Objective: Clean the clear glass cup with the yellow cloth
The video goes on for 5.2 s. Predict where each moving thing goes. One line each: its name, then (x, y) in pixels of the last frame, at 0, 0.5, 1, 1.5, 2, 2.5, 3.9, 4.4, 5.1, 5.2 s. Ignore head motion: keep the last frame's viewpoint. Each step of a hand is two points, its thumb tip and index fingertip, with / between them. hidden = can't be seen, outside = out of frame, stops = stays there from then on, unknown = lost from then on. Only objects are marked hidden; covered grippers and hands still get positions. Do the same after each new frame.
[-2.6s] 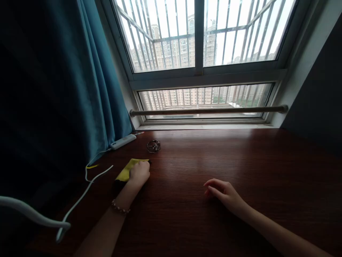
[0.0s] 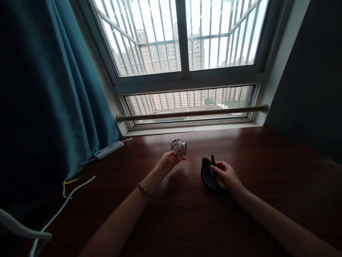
clear glass cup: (179, 148) (196, 159) (200, 164) (209, 171) (210, 173) (207, 175) (204, 174) (203, 177) (200, 171) (202, 173)
yellow cloth with black edging: (212, 175) (209, 176) (210, 174) (214, 173) (215, 176) (213, 178) (209, 183) (207, 185) stops
left hand: (176, 154)/(180, 152) (198, 169)/(196, 162) (205, 172)/(197, 170) (210, 187)/(204, 168) (210, 188)/(206, 163) (211, 191)/(205, 163) (210, 193)/(204, 163) (201, 171)/(209, 169) (206, 182)/(202, 161) (207, 186)/(203, 161)
right hand: (213, 166)/(213, 165) (215, 165)/(213, 165) (209, 171)/(214, 165) (215, 172)/(211, 164) (215, 172)/(215, 175) (213, 172)/(213, 173) (212, 172)/(210, 166) (209, 175)/(208, 167) (211, 171)/(209, 164) (208, 176)/(208, 164)

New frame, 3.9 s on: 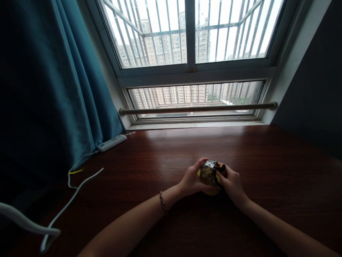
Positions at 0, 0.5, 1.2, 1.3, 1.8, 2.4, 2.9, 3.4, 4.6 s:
yellow cloth with black edging: (213, 181) (211, 183) (211, 182) (212, 183) (210, 185) (213, 184) (212, 184) (212, 191) (212, 196)
left hand: (215, 191)/(209, 160) (205, 169)/(213, 166) (211, 180)/(207, 158) (212, 184)/(208, 158) (210, 176)/(209, 162) (214, 190)/(205, 161) (213, 192)/(202, 162) (215, 194)/(203, 163) (215, 206)/(207, 158)
right hand: (216, 169)/(215, 164) (213, 173)/(212, 165) (215, 169)/(214, 161) (213, 173)/(212, 161) (213, 171)/(213, 166) (215, 168)/(217, 161) (209, 173)/(209, 162) (210, 173)/(210, 176) (215, 173)/(218, 183)

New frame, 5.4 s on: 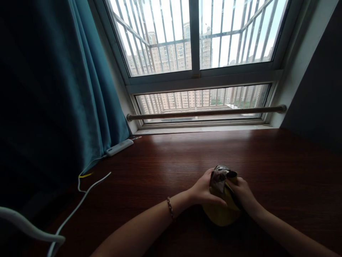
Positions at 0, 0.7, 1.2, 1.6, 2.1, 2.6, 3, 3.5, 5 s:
clear glass cup: (219, 178) (214, 182) (218, 177) (213, 180) (218, 180) (213, 179) (216, 180) (213, 178) (211, 176)
yellow cloth with black edging: (223, 203) (220, 205) (223, 204) (221, 205) (223, 207) (222, 204) (223, 204) (222, 204) (221, 194)
left hand: (226, 210)/(225, 172) (219, 185)/(221, 178) (225, 206)/(219, 164) (219, 186)/(221, 173) (227, 206)/(219, 164) (220, 187)/(221, 173) (223, 202)/(215, 164) (218, 182)/(216, 172) (222, 193)/(210, 165)
right hand: (223, 179)/(223, 185) (219, 182)/(220, 190) (224, 177)/(225, 187) (220, 180)/(223, 191) (222, 179)/(222, 187) (220, 180)/(223, 191) (222, 179)/(222, 188) (219, 179)/(222, 190) (220, 191)/(212, 181)

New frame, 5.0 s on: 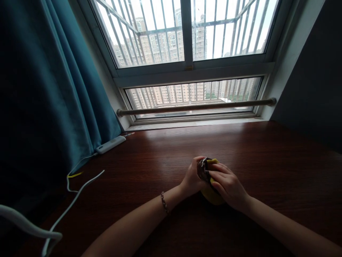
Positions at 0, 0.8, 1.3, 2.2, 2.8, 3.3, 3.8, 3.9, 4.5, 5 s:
clear glass cup: (204, 168) (204, 168) (204, 168) (191, 154) (200, 160) (200, 168) (202, 168) (200, 166) (198, 158) (207, 162)
yellow cloth with black edging: (213, 185) (213, 183) (212, 181) (215, 182) (214, 183) (209, 178) (214, 182) (214, 182) (209, 180) (209, 179)
left hand: (214, 184)/(203, 158) (214, 182)/(202, 158) (213, 178)/(203, 157) (181, 150)/(196, 154) (190, 152)/(205, 155) (201, 158)/(214, 167) (197, 156)/(213, 170) (195, 154)/(211, 166) (190, 154)/(205, 165) (198, 157)/(216, 170)
right hand: (211, 182)/(205, 174) (209, 188)/(205, 169) (205, 190)/(206, 163) (227, 160)/(223, 159) (224, 163)/(219, 155) (212, 187)/(203, 169) (212, 179)/(213, 160) (214, 178)/(212, 160) (206, 193)/(196, 178) (208, 192)/(198, 176)

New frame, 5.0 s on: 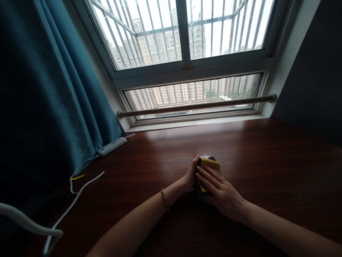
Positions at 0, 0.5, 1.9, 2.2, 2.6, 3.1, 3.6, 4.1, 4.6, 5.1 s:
clear glass cup: (206, 161) (200, 166) (199, 162) (200, 164) (204, 170) (201, 162) (198, 159) (193, 159) (205, 163) (210, 160)
yellow cloth with black edging: (208, 178) (209, 180) (208, 180) (210, 181) (214, 183) stops
left hand: (197, 156)/(216, 169) (197, 156)/(208, 170) (193, 153)/(203, 165) (195, 153)/(207, 166) (197, 156)/(210, 172) (192, 153)/(207, 160) (189, 153)/(203, 159) (187, 152)/(197, 156) (197, 158)/(200, 154) (209, 172)/(205, 155)
right hand: (208, 191)/(197, 176) (214, 181)/(204, 166) (214, 180)/(204, 163) (214, 174)/(209, 158) (220, 167)/(212, 162) (216, 167)/(212, 170) (214, 172)/(213, 178) (224, 169)/(222, 176) (215, 170)/(212, 159) (219, 165)/(214, 161)

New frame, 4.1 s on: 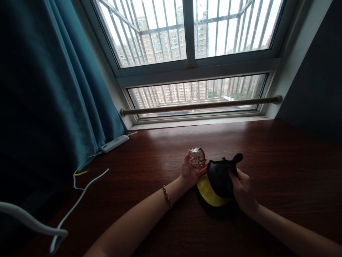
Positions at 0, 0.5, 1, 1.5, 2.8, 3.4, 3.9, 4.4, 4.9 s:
clear glass cup: (197, 158) (209, 164) (214, 161) (207, 164) (202, 163) (203, 173) (200, 164) (186, 154) (190, 155)
yellow cloth with black edging: (217, 184) (215, 186) (217, 185) (215, 185) (213, 183) (215, 184) (225, 171) (214, 179) (217, 177)
left hand: (191, 152)/(201, 156) (201, 158)/(204, 154) (214, 172)/(209, 155) (212, 168)/(209, 160) (194, 154)/(211, 161) (200, 157)/(210, 165) (190, 153)/(206, 161) (177, 150)/(190, 150) (181, 150)/(194, 152)
right hand: (229, 170)/(226, 177) (219, 171)/(216, 160) (223, 166)/(218, 162) (221, 173)/(215, 162) (218, 194)/(205, 175) (219, 186)/(209, 168) (243, 150)/(235, 150) (226, 182)/(213, 171) (220, 199)/(202, 186)

